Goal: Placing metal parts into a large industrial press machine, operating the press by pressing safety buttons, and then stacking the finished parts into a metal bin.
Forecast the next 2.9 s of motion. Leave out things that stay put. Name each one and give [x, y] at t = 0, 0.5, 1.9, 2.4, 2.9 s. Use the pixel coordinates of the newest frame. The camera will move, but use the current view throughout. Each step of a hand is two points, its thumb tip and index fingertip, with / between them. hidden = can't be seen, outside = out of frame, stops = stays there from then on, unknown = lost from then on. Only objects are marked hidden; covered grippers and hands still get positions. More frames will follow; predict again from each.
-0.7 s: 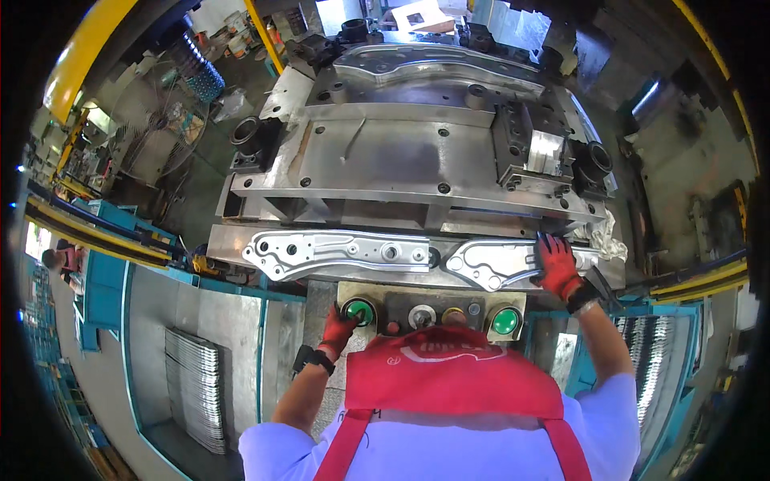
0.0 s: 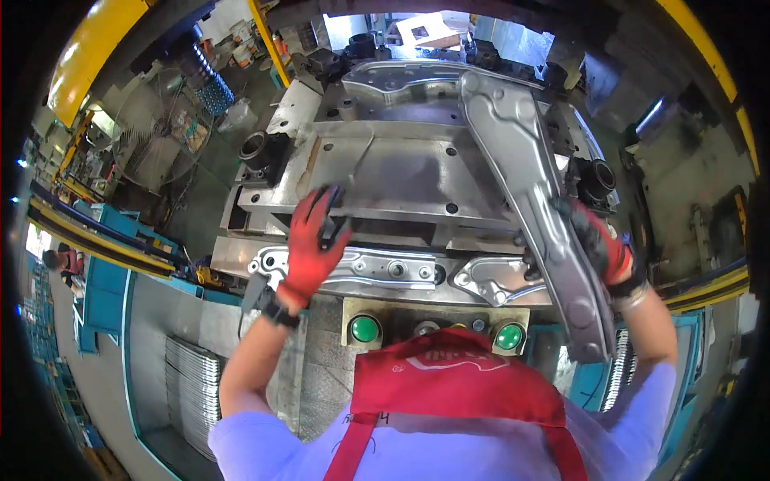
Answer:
unpierced stamped metal part: [535, 210] [509, 215] [526, 171] [440, 77] [432, 80]
pierced stamped metal part: [436, 79] [451, 75] [343, 263] [336, 266] [336, 266]
left hand: [347, 229]/[333, 192] [434, 98]/[427, 58] [323, 292]/[331, 254] [332, 288]/[316, 255] [323, 290]/[307, 265]
right hand: [554, 238]/[538, 214] [494, 194]/[492, 183] [558, 257]/[568, 199] [458, 104]/[462, 54] [458, 101]/[446, 60]

